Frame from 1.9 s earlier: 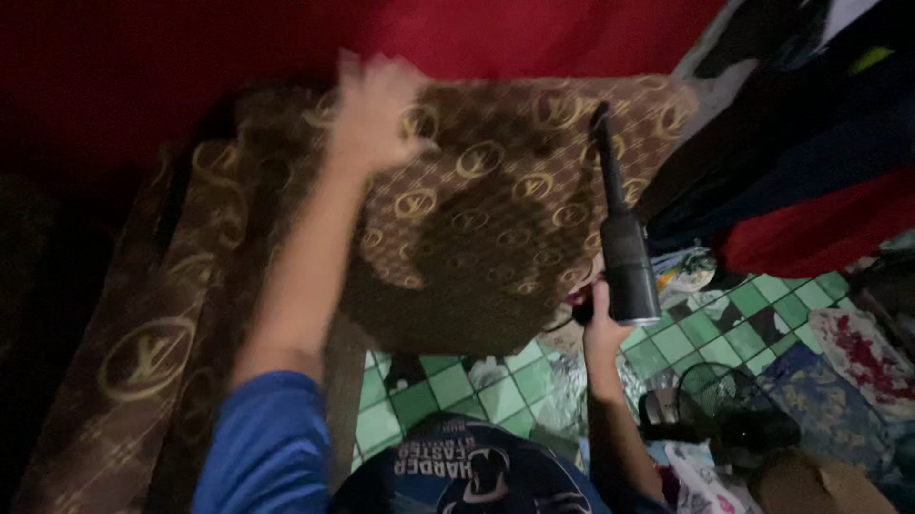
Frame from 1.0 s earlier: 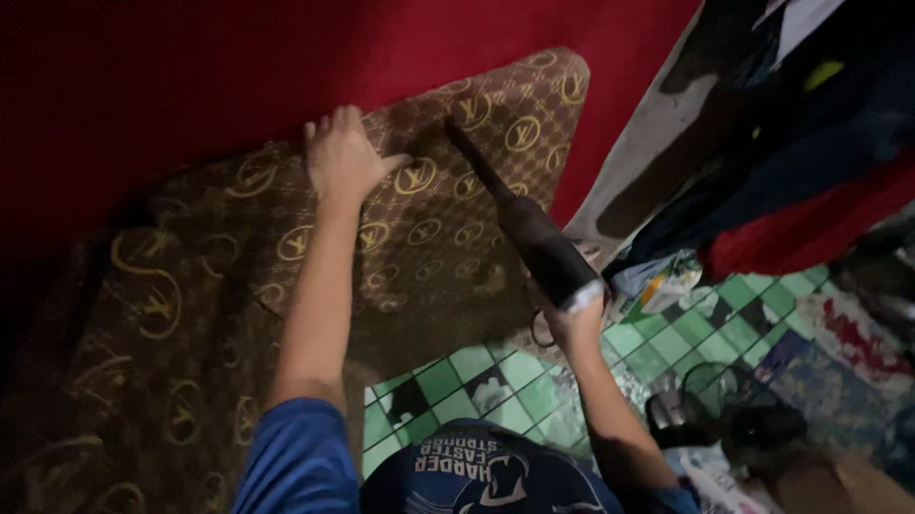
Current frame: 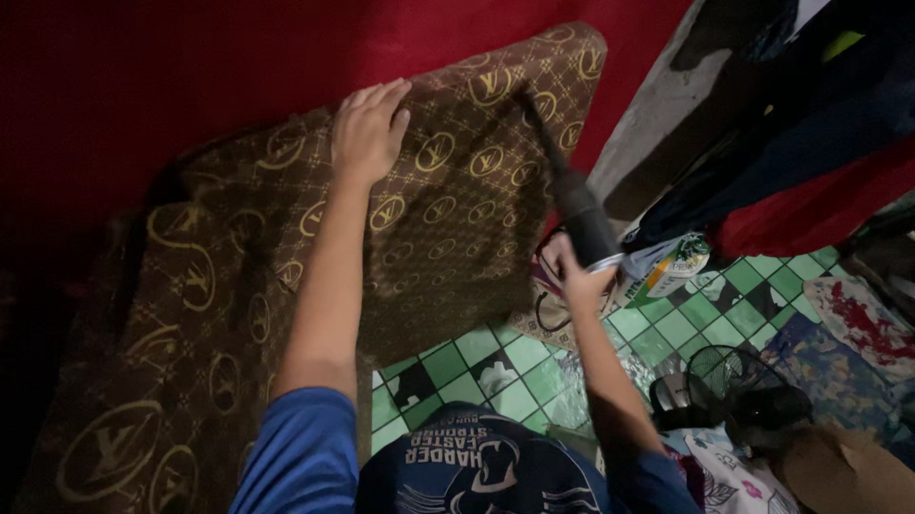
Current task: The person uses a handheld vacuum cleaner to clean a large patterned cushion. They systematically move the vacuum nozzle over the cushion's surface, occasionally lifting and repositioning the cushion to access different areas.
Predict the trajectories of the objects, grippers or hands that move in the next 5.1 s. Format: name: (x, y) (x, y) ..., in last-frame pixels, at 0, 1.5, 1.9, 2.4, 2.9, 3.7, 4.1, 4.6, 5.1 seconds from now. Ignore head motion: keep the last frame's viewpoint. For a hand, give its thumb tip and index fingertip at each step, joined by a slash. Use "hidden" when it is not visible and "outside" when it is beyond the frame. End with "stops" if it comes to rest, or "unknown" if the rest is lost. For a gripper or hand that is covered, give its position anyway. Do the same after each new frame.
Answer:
black handheld vacuum cleaner: (578, 207) (542, 260) (515, 278) (614, 230) (562, 258) (612, 247) (599, 256) (559, 272) (546, 284)
left hand: (406, 109)/(403, 82) (415, 136)/(399, 83) (419, 133)/(402, 81) (416, 137)/(400, 86) (417, 137)/(401, 87) (417, 139)/(403, 88) (419, 140)/(405, 88) (419, 139)/(404, 91) (426, 137)/(414, 92)
right hand: (564, 241)/(599, 229) (533, 306)/(536, 276) (529, 317)/(530, 291) (601, 270)/(615, 253) (552, 297)/(559, 287) (600, 285)/(612, 269) (576, 291)/(577, 289) (540, 309)/(542, 304) (526, 307)/(525, 310)

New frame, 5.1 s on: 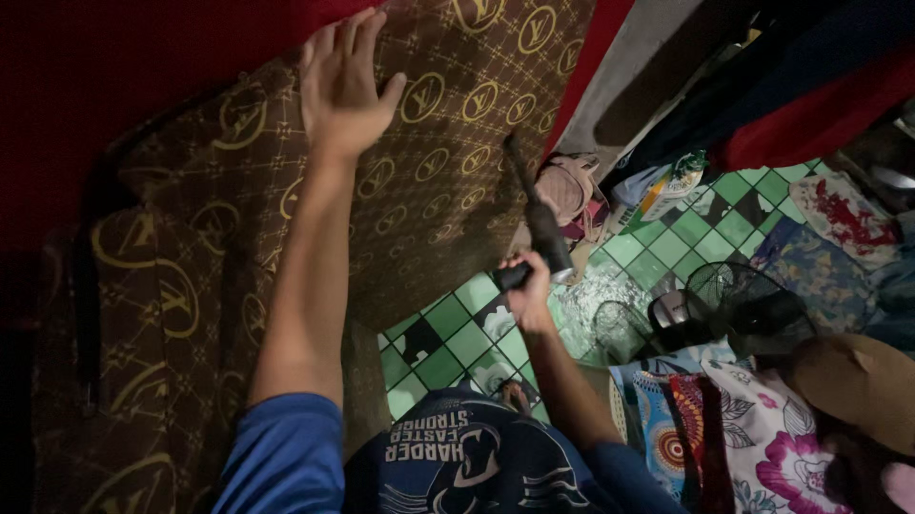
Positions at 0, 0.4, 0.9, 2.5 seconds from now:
black handheld vacuum cleaner: (543, 228) (560, 227) (593, 186) (584, 206)
large brown monogram-patterned cushion: (396, 160) (413, 152) (421, 152) (449, 137)
left hand: (395, 74)/(373, 15) (414, 67)/(394, 9) (413, 70)/(393, 13) (493, 60)/outside
right hand: (524, 254)/(523, 257) (545, 244)/(545, 250) (571, 216)/(571, 222) (569, 229)/(570, 234)

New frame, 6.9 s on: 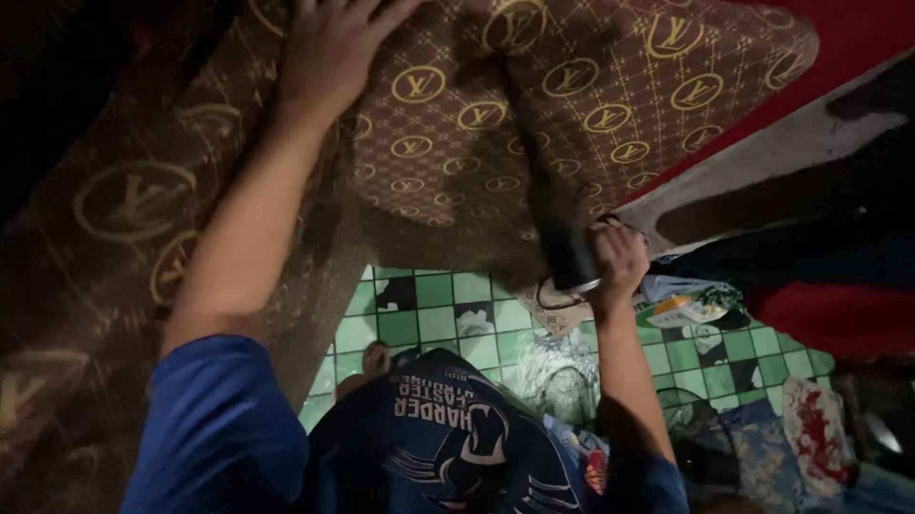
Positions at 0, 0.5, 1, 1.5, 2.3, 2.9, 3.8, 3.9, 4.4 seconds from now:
black handheld vacuum cleaner: (555, 217) (498, 209) (506, 186) (498, 194) (497, 174) (465, 196) (471, 162) (460, 177) (437, 218)
right hand: (586, 247)/(592, 229) (534, 239)/(529, 219) (540, 212)/(541, 200) (538, 218)/(533, 200) (541, 195)/(535, 173) (505, 215)/(497, 197) (513, 188)/(504, 164) (502, 199)/(493, 181) (467, 241)/(468, 222)

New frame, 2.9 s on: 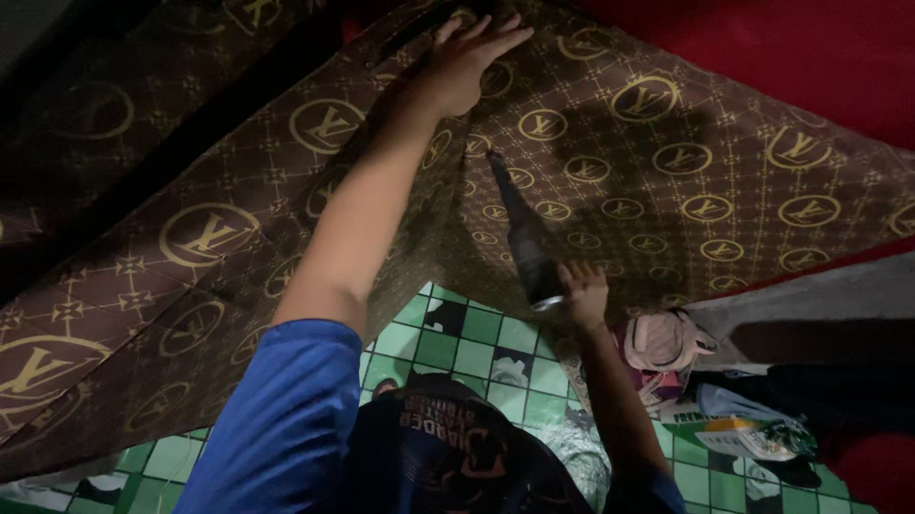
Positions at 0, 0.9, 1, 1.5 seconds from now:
black handheld vacuum cleaner: (530, 254) (545, 223) (531, 234) (498, 268)
left hand: (459, 70)/(529, 33) (460, 88)/(534, 45) (460, 84)/(534, 39) (455, 75)/(534, 35)
right hand: (565, 281)/(561, 263) (579, 255)/(576, 232) (566, 264)/(561, 245) (521, 297)/(526, 279)

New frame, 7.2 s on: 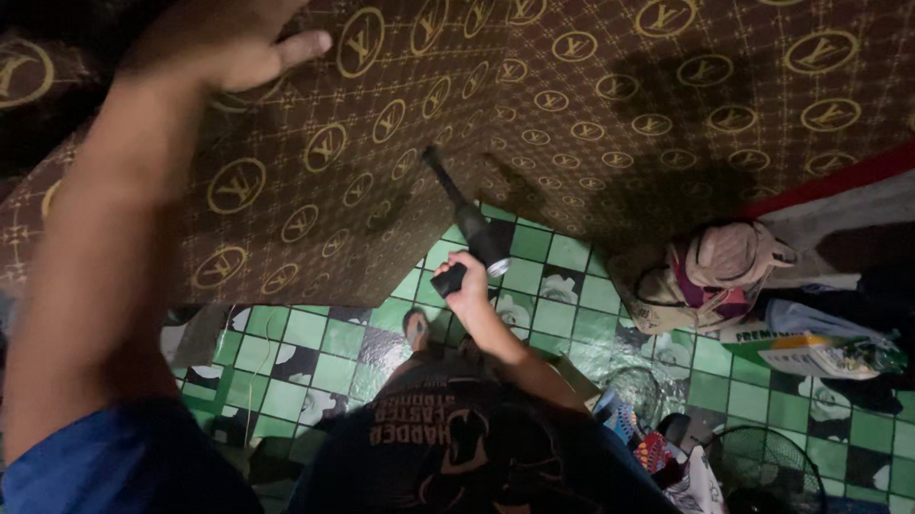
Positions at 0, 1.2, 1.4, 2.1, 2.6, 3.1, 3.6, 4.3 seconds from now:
black handheld vacuum cleaner: (476, 233) (476, 276) (465, 283) (500, 287) (471, 304) (486, 308) (499, 311) (453, 321)
right hand: (454, 254)/(459, 258) (448, 297)/(452, 299) (441, 297)/(444, 303) (463, 328)/(472, 317) (447, 332)/(451, 338) (464, 339)/(466, 344) (478, 372)/(481, 361) (439, 342)/(440, 348)

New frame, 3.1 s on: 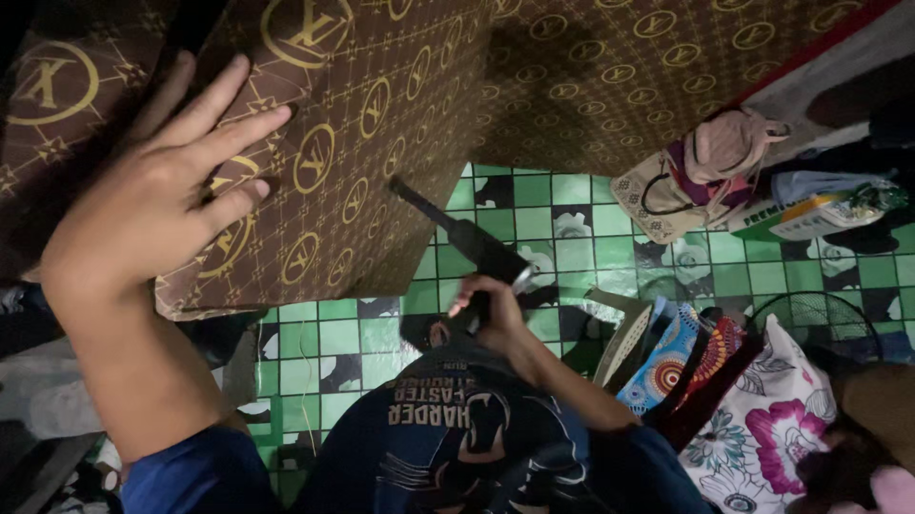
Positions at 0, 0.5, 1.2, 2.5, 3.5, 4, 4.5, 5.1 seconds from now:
black handheld vacuum cleaner: (480, 248) (489, 242) (455, 275) (482, 187) (471, 159) (505, 38) (488, 150) (503, 135)
left hand: (262, 193)/(285, 118) (254, 178)/(274, 100) (245, 195)/(267, 124) (191, 209)/(184, 131) (148, 248)/(109, 164) (167, 193)/(89, 143) (259, 87)/(229, 14) (328, 74)/(291, 13)
right hand: (469, 285)/(472, 289) (486, 307)/(487, 297) (448, 298)/(452, 304) (464, 213)/(468, 217) (462, 173)/(468, 178) (477, 93)/(483, 87) (466, 179)/(468, 184) (483, 175)/(480, 183)

